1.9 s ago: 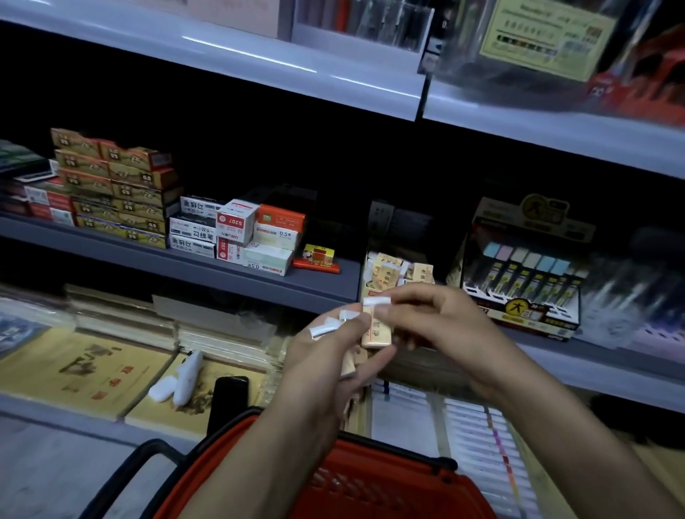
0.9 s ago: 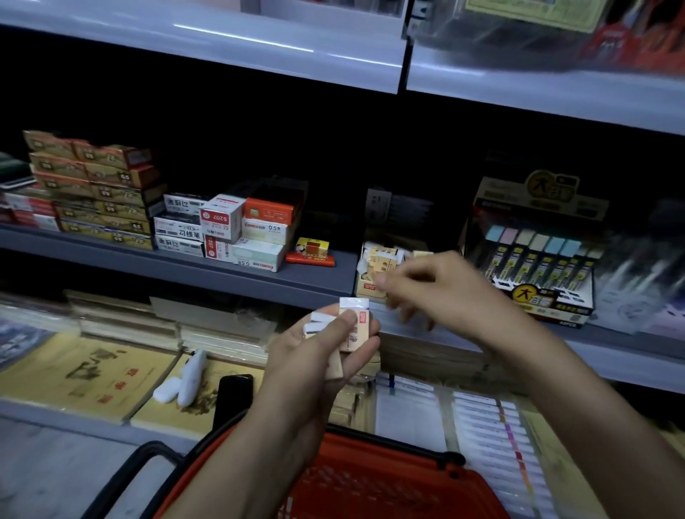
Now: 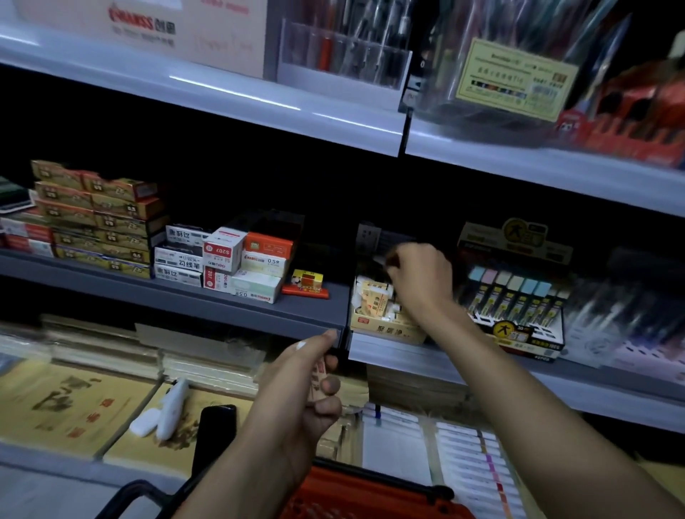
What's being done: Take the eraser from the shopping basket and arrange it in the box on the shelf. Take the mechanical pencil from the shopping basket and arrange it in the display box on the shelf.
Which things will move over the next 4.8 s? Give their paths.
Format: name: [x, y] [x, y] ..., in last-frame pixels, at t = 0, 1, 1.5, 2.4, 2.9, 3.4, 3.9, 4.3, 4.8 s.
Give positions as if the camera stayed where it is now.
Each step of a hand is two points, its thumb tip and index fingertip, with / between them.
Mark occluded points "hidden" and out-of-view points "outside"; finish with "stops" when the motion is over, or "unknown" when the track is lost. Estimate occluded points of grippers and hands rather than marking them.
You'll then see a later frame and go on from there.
white eraser in tan sleeve: [318, 377] [372, 356] [399, 293] hidden hidden hidden hidden hidden hidden
white eraser in tan sleeve: hidden [346, 383] [340, 358] [396, 302] [406, 301] hidden hidden hidden hidden
left hand: [340, 336]/[333, 348] [363, 343]/[370, 351] [344, 353]/[349, 345] [382, 359]/[373, 337] [369, 362]/[364, 347] [392, 409]/[376, 352] outside/[305, 472] outside outside
right hand: [396, 264]/[393, 264] [384, 354]/[386, 341] [403, 288]/[397, 285] [405, 313]/[406, 304] [421, 305]/[405, 299] [425, 371]/[425, 323] outside outside outside

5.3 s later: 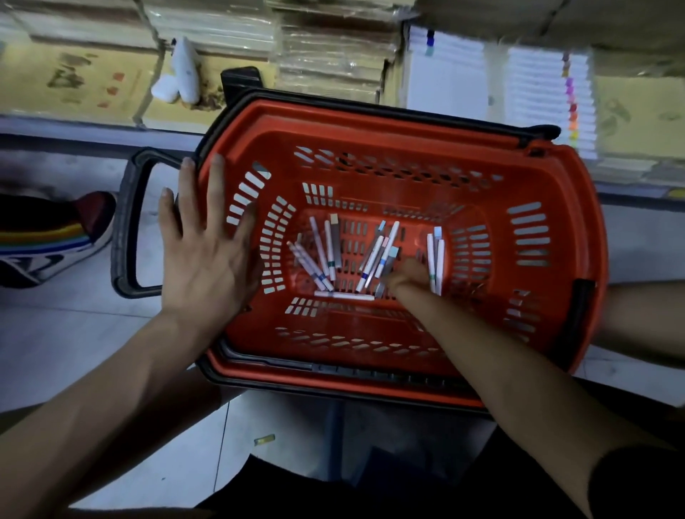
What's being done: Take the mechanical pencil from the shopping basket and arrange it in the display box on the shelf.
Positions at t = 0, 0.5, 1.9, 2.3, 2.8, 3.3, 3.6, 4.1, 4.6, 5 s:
left hand: [254, 256]/[241, 207] [251, 253]/[239, 211] [252, 256]/[242, 226] [249, 262]/[238, 227] [251, 252]/[240, 221] [254, 255]/[239, 221] [251, 253]/[241, 220] [253, 252]/[243, 222] [253, 253]/[242, 225] [249, 251]/[239, 230]
right hand: [385, 266]/[394, 278] [380, 276]/[385, 277] [404, 276]/[407, 274] [442, 237]/[445, 240] [424, 237]/[438, 232] [399, 243]/[409, 232] [374, 258]/[382, 260] [383, 245]/[383, 260] [382, 246]/[376, 255] [369, 242]/[378, 241]

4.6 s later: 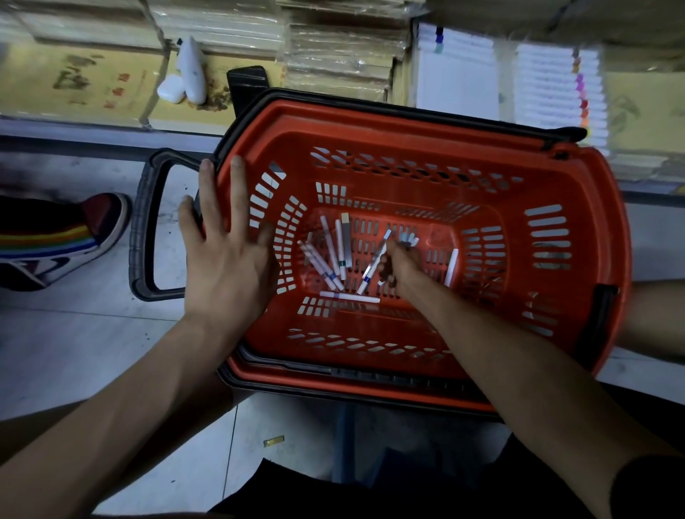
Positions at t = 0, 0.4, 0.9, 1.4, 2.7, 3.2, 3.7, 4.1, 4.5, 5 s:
blue-capped pencil lead tube: hidden hidden hidden hidden [514, 165] outside outside outside outside outside
cream-capped pencil lead tube: [347, 240] [347, 240] [347, 240] [347, 240] [507, 139] outside outside outside outside outside
left hand: [265, 254]/[253, 226] [260, 252]/[250, 231] [263, 252]/[251, 234] [263, 253]/[252, 234] [326, 194]/[328, 151] [568, 0]/[551, 35] outside outside outside outside
right hand: [390, 245]/[385, 255] [377, 242]/[385, 241] [364, 228]/[364, 243] [346, 241]/[353, 246] [496, 183]/[512, 192] outside outside outside outside outside

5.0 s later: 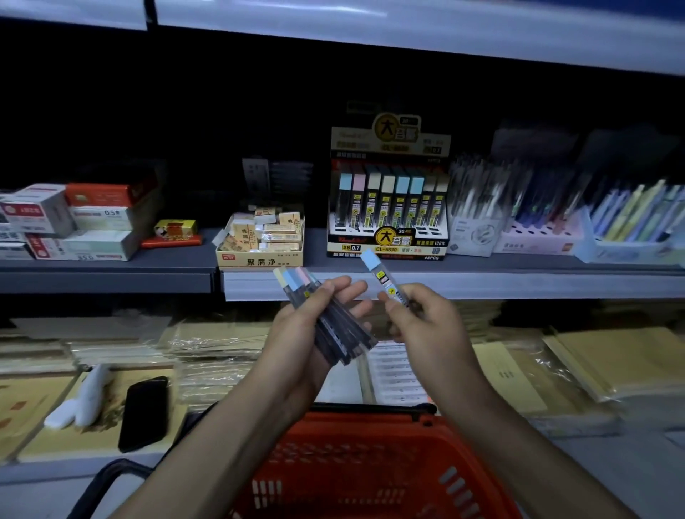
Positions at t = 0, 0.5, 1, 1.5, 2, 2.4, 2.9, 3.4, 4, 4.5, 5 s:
blue-capped pencil lead tube: [387, 285] [442, 182] [443, 200] [430, 202] stops
teal-capped pencil lead tube: [340, 315] [353, 320] [352, 317] [362, 326] [363, 314] [380, 298] [440, 229] [479, 203] [448, 202] [450, 200] [445, 188]
pink-capped pencil lead tube: [330, 312] [341, 318] [335, 311] [344, 324] [349, 316] [359, 321] [344, 319] [353, 310] [347, 315] [344, 303] [349, 235]
blue-capped pencil lead tube: [319, 316] [326, 320] [325, 314] [332, 321] [337, 322] [346, 329] [331, 324] [340, 320] [335, 320] [328, 289] [295, 309]
cream-capped pencil lead tube: [304, 311] [313, 312] [309, 306] [317, 311] [322, 308] [335, 306] [322, 304] [332, 301] [321, 300] [314, 287] [279, 287]
left hand: [333, 286]/[352, 286] [345, 285]/[360, 288] [343, 284]/[357, 288] [350, 292]/[365, 293] [359, 285]/[372, 286] [377, 297]/[393, 297] [361, 287]/[374, 294] [362, 301]/[356, 312] [350, 280]/[368, 286] [340, 266]/[365, 277] [302, 264]/[323, 280]
right hand: [387, 293]/[378, 304] [442, 198]/[427, 203] [444, 205]/[445, 213] [430, 212]/[433, 219] [374, 239]/[377, 255] [371, 263]/[377, 285] [451, 213]/[452, 209] [495, 199]/[488, 191] [464, 188]/[449, 176] [451, 188]/[447, 178] [366, 202]/[364, 209]

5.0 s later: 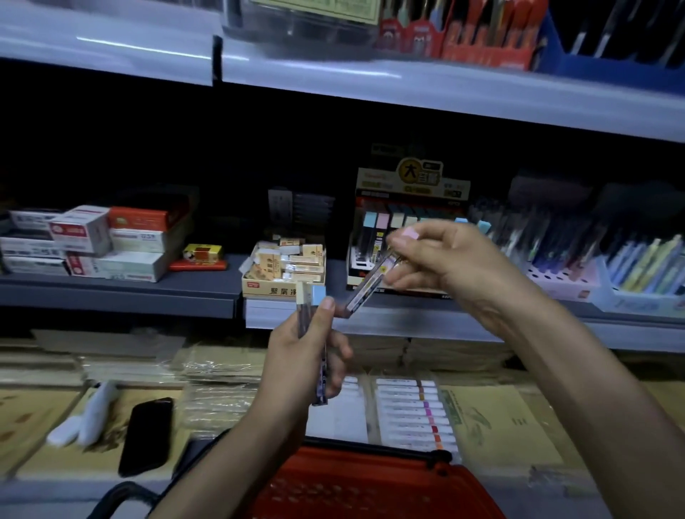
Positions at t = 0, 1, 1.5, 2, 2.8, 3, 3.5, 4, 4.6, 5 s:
pink-capped pencil lead tube: [377, 274] [388, 242] [373, 237] stops
blue-capped pencil lead tube: [319, 342] [303, 336] [314, 324] [329, 326] [403, 242] [391, 242] [387, 239] stops
cream-capped pencil lead tube: [304, 319] [286, 292] [290, 304] [303, 304] [298, 319] [299, 319] [300, 317] [312, 331] [343, 316] [417, 248]
left hand: [329, 298]/[347, 314] [302, 288]/[316, 311] [310, 285]/[339, 304] [330, 284]/[360, 313] [316, 303]/[338, 327] [317, 303]/[338, 329] [317, 303]/[337, 329] [317, 308]/[326, 323] [344, 305]/[359, 313] [351, 335]/[350, 309]
right hand: [394, 243]/[391, 249] [412, 231]/[400, 229] [383, 230]/[394, 183] [338, 277]/[334, 282] [428, 223]/[418, 219] [415, 222]/[404, 220] [399, 223]/[399, 214] [411, 218]/[402, 210] [350, 286]/[355, 298] [437, 225]/[432, 222]

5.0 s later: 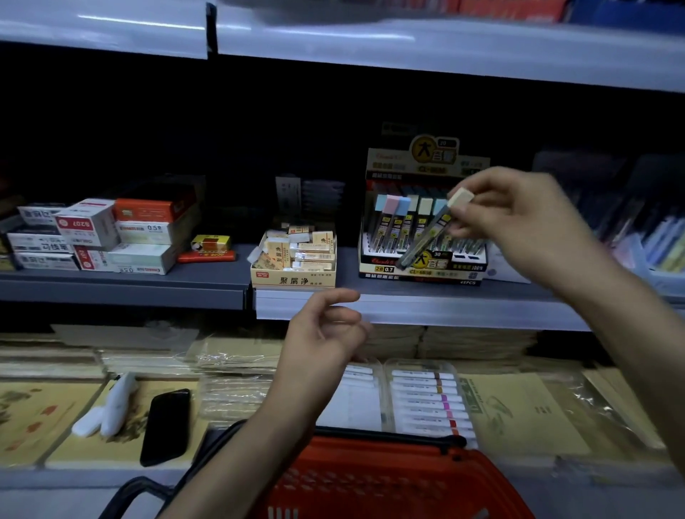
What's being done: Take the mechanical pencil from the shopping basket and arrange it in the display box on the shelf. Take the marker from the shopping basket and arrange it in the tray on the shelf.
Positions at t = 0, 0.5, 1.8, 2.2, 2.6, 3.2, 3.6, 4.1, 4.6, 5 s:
cream-capped pencil lead tube: [433, 230] [434, 224] [421, 237] hidden hidden hidden hidden hidden hidden hidden
left hand: [365, 324]/[363, 297] [383, 326]/[375, 295] [349, 401]/[333, 326] outside/[280, 453] outside outside outside outside outside outside
right hand: [455, 205]/[450, 201] [460, 203]/[448, 202] [375, 367]/[378, 305] outside/[365, 509] outside outside outside outside outside outside

